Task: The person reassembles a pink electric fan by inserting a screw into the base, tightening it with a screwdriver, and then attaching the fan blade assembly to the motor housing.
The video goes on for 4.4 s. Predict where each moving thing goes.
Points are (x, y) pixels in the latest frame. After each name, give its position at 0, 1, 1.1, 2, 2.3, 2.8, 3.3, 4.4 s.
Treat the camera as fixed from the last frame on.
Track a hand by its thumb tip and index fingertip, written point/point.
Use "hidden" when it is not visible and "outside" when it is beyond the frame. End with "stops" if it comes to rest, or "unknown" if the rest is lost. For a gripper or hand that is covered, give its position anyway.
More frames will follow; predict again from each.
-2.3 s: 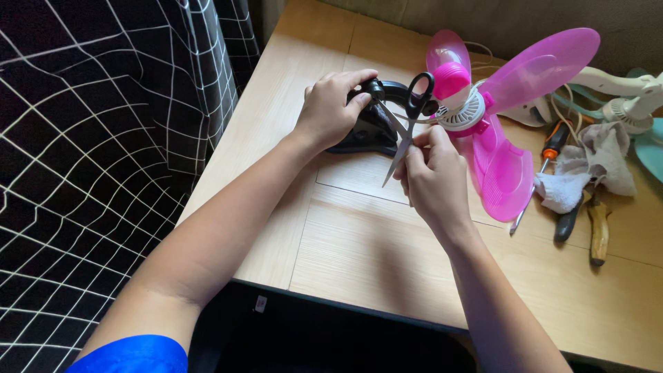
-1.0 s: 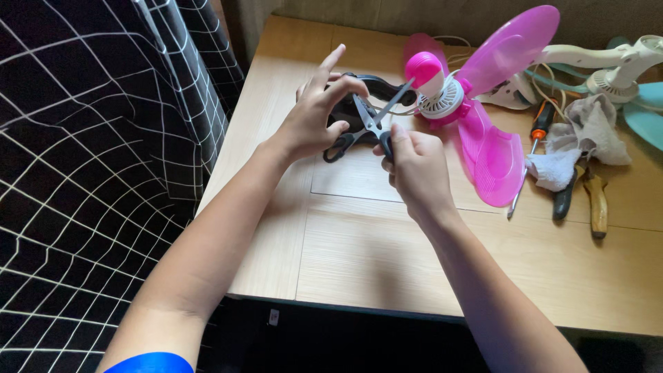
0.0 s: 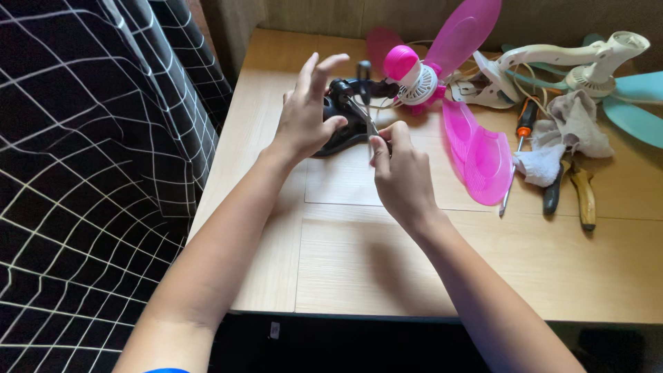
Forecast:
black-handled scissors: (370, 124) (383, 119) (374, 125) (384, 117) (383, 117) (383, 114) (385, 115) (376, 124)
pink fan with black clip base: (406, 81) (409, 78) (408, 76) (409, 72) stops
right hand: (372, 136)/(380, 138) (383, 131)/(391, 138) (379, 131)/(389, 141) (391, 120)/(402, 123) (389, 120)/(397, 124) (388, 144)/(393, 126) (382, 120)/(393, 122) (372, 140)/(392, 124)

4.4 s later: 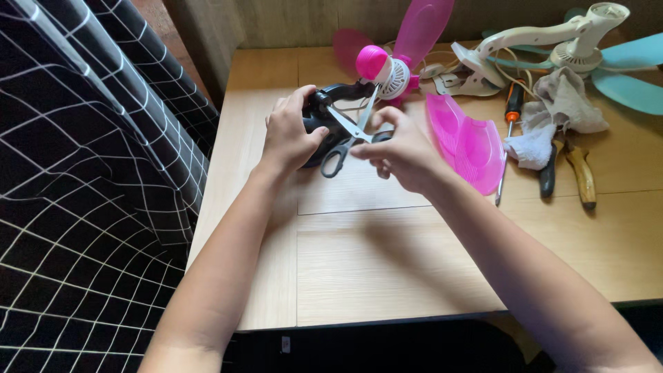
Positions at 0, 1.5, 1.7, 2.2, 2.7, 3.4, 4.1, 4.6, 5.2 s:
black-handled scissors: (358, 134) (352, 124) (349, 120) (357, 135) (358, 124) (357, 122) (351, 122) (348, 120) (405, 129)
left hand: (325, 130)/(312, 88) (326, 131)/(314, 87) (325, 131)/(312, 87) (326, 131)/(314, 89) (325, 130)/(313, 87) (323, 129)/(309, 87) (323, 130)/(309, 89) (321, 129)/(307, 90) (319, 136)/(310, 102)
right hand: (357, 149)/(375, 131) (368, 142)/(372, 142) (351, 129)/(362, 138) (365, 143)/(360, 125) (364, 124)/(365, 129) (365, 135)/(363, 130) (362, 132)/(362, 131) (357, 135)/(360, 141) (402, 130)/(388, 133)

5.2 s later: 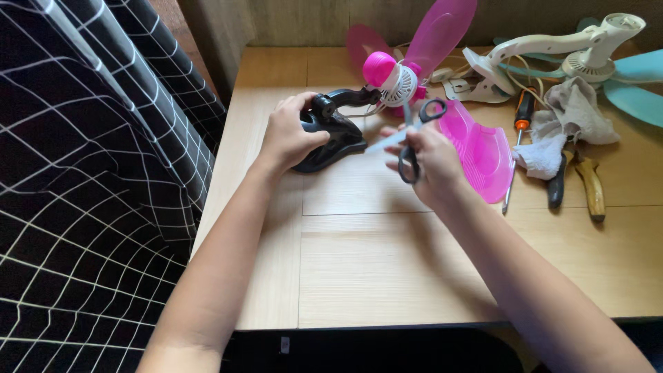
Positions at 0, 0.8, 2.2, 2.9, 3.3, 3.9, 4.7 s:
black-handled scissors: (411, 131) (370, 56) (360, 128) (359, 130) (359, 129) (360, 130) (370, 154)
pink fan with black clip base: (387, 81) (355, 51) (357, 47) (358, 47) stops
left hand: (325, 134)/(318, 99) (327, 134)/(325, 102) (326, 84)/(330, 102) (327, 86)/(328, 102) (328, 86)/(331, 101) (328, 85)/(330, 101) (330, 84)/(335, 97)
right hand: (408, 131)/(394, 134) (367, 61)/(363, 63) (374, 144)/(373, 146) (371, 143)/(373, 149) (372, 143)/(374, 148) (372, 142)/(373, 147) (370, 144)/(357, 144)

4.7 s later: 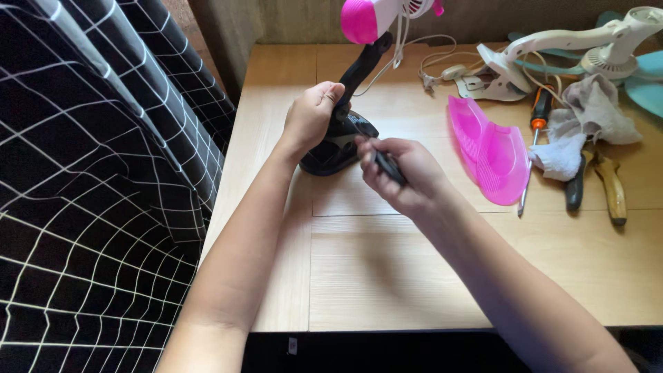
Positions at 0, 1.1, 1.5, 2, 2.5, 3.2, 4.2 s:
black-handled scissors: (379, 156) (365, 132) (368, 132) (365, 132) (378, 145) (373, 137) (364, 132)
pink fan with black clip base: (372, 45) (372, 49) (374, 49) (369, 45) (372, 47) (382, 48) (385, 50)
right hand: (380, 146)/(366, 146) (379, 145)/(371, 137) (381, 146)/(373, 140) (371, 142)/(367, 154) (377, 134)/(366, 132) (387, 156)/(382, 145) (371, 148)/(370, 155)

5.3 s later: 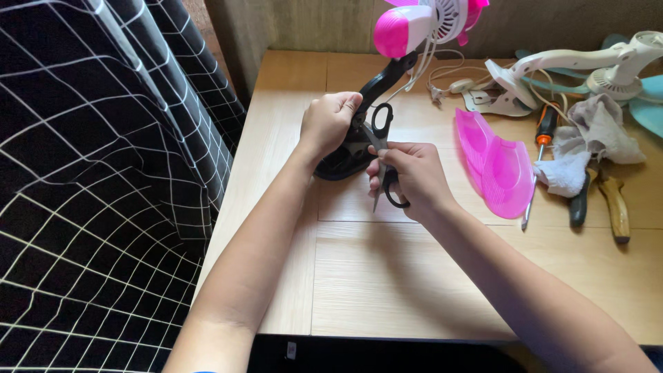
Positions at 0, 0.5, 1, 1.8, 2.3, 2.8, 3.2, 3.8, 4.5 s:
black-handled scissors: (380, 150) (389, 163) (439, 169) stops
pink fan with black clip base: (402, 57) (409, 45) (420, 34) (407, 29) (405, 30) (409, 8) (395, 27) (401, 84) (407, 80)
left hand: (359, 94)/(360, 99) (370, 99)/(365, 107) (373, 99)/(368, 106) (377, 102)/(369, 97) (369, 110)/(362, 98) (346, 89)/(357, 75) (346, 90)/(355, 70) (377, 112)/(374, 82) (377, 102)/(345, 76)
right hand: (383, 152)/(371, 152) (397, 175)/(390, 174) (449, 37)/(447, 36) outside (421, 240)/(393, 230) (440, 108)/(482, 19) (422, 138)/(453, 95) (452, 125)/(454, 119) unknown

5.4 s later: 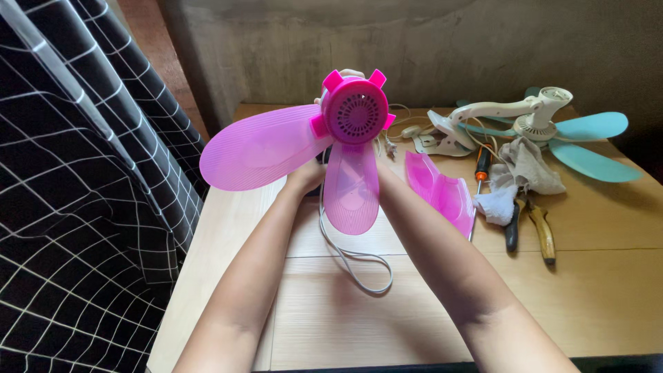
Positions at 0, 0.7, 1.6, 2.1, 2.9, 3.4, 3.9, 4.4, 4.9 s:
pink fan with black clip base: (350, 116) (348, 130) (326, 131) (331, 138) (341, 138) (343, 135) (342, 133) (344, 131) (339, 136)
detached pink fan blade: (452, 201) (452, 201) (453, 207) (475, 184) (398, 163) (421, 175) (408, 172) (409, 169) (397, 166)
left hand: (342, 163)/(331, 144) (341, 159)/(336, 150) (341, 153)/(333, 143) (332, 154)/(334, 153) (305, 237)/(295, 217) (370, 122)/(339, 80) (368, 115)/(343, 90) (370, 121)/(346, 90) (377, 102)/(349, 96)

